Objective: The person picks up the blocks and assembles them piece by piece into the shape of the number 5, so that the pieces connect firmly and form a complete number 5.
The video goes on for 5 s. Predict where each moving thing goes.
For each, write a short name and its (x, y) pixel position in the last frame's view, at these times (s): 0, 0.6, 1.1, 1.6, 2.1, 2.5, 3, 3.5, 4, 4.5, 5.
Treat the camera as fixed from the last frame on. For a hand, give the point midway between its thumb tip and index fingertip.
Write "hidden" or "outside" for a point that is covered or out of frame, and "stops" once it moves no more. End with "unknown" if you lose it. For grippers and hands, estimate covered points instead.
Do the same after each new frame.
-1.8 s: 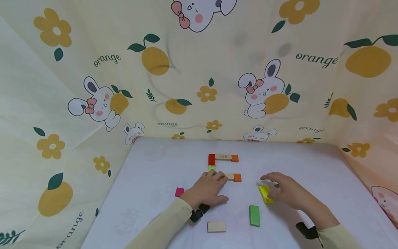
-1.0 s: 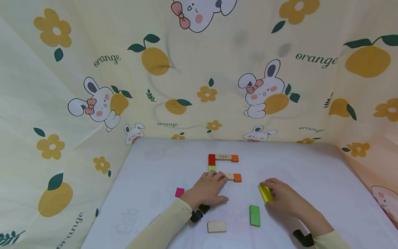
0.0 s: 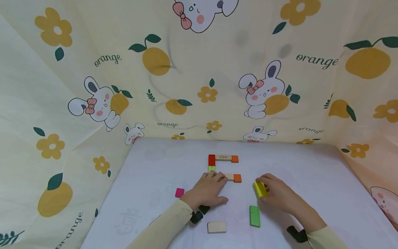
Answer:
yellow rectangular block: (260, 190) (250, 186) (242, 188) (240, 190) stops
right hand: (261, 191) (250, 187) (242, 190) (239, 191) (240, 191) (239, 191) (240, 191) (240, 191) (242, 182) (240, 184) (240, 185)

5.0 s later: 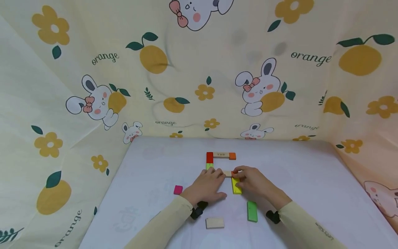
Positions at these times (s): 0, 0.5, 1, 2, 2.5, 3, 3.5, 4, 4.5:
green rectangular block: (252, 211) (252, 211) (252, 211) (255, 206) (247, 205) (239, 202) (236, 201) stops
left hand: (230, 187) (233, 182) (256, 212) (255, 212) (249, 207) (240, 203) (237, 202) stops

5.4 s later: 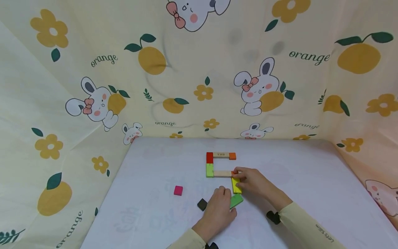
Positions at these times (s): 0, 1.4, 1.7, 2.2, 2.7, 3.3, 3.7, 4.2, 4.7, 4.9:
plain pale wooden block: hidden (217, 223) (217, 222) (220, 217) (221, 208) stops
left hand: (236, 201) (221, 223) (221, 223) (224, 218) (225, 209) stops
right hand: (237, 181) (238, 181) (237, 181) (237, 181) (238, 181) (237, 181) (237, 182) (239, 178) (238, 201) (236, 206)

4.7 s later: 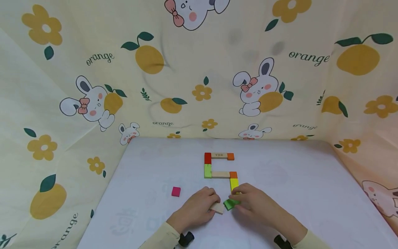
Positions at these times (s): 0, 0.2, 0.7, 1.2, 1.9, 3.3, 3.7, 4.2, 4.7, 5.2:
dark brown square block: hidden hidden hidden hidden (201, 203) (206, 196) stops
left hand: (222, 208) (222, 208) (222, 208) (222, 208) (215, 202) (212, 198) (213, 199) (212, 197) (188, 188) (183, 192)
right hand: (236, 202) (234, 207) (232, 211) stops

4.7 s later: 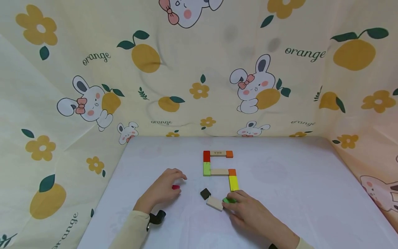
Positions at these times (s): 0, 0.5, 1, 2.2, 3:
pink square block: (176, 187) (176, 189) (179, 187) (204, 183) (203, 185)
left hand: (187, 186) (182, 190) (186, 188) (210, 184) (209, 186)

